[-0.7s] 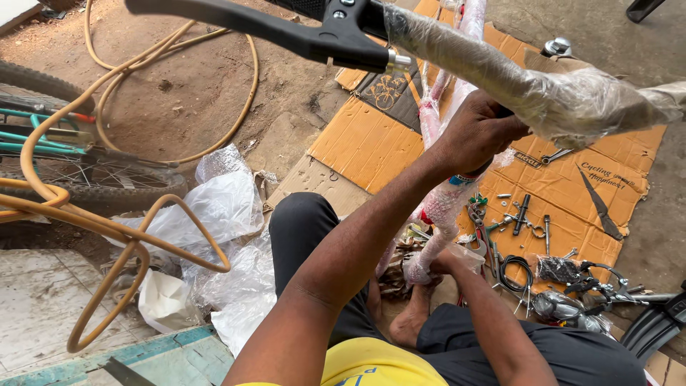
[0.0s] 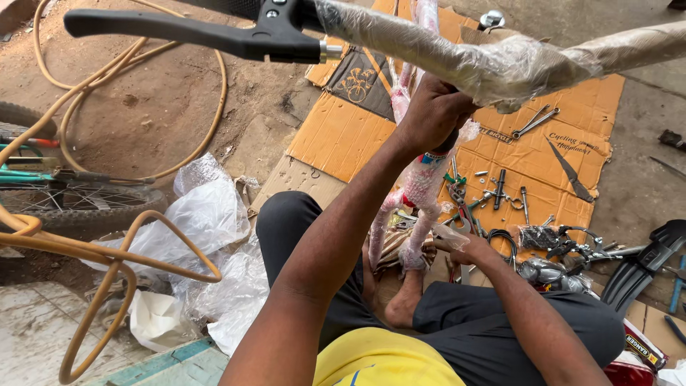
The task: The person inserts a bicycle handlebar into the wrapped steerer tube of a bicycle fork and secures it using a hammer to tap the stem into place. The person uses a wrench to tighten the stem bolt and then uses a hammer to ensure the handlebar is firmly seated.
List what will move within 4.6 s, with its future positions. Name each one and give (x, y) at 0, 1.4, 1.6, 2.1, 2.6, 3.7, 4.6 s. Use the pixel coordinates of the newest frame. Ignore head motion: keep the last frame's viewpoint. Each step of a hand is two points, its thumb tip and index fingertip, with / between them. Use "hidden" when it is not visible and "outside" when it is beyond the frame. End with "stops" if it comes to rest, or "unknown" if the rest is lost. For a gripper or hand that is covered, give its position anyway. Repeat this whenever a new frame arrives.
hammer with wooden handle: (450, 240) (657, 23) outside (639, 9) (598, 44) outside (623, 48)
plastic-wrapped bicycle frame with fork and handlebar: (450, 96) (458, 111) (461, 103) (445, 106) (446, 114) (445, 128) (442, 128)
left hand: (480, 89)/(479, 102) (495, 108)/(489, 122) (490, 100)/(482, 119) (472, 102)/(473, 110) (468, 100)/(472, 103) (463, 97)/(477, 89) (461, 86)/(481, 85)
right hand: (452, 257)/(443, 238) (660, 72)/outside (660, 30)/outside (664, 44)/outside (598, 98)/outside (647, 192)/outside (618, 96)/(638, 22)

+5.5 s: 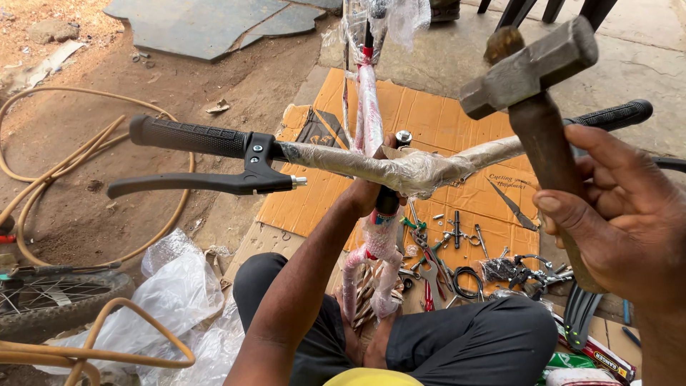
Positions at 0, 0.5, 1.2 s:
hammer with wooden handle: (541, 137) (484, 126) (461, 138)
left hand: (389, 152)/(407, 159) (381, 143)/(406, 167) (375, 144)/(399, 162)
right hand: (541, 194)/(557, 127) (487, 169)/(481, 105) (473, 176)/(470, 126)

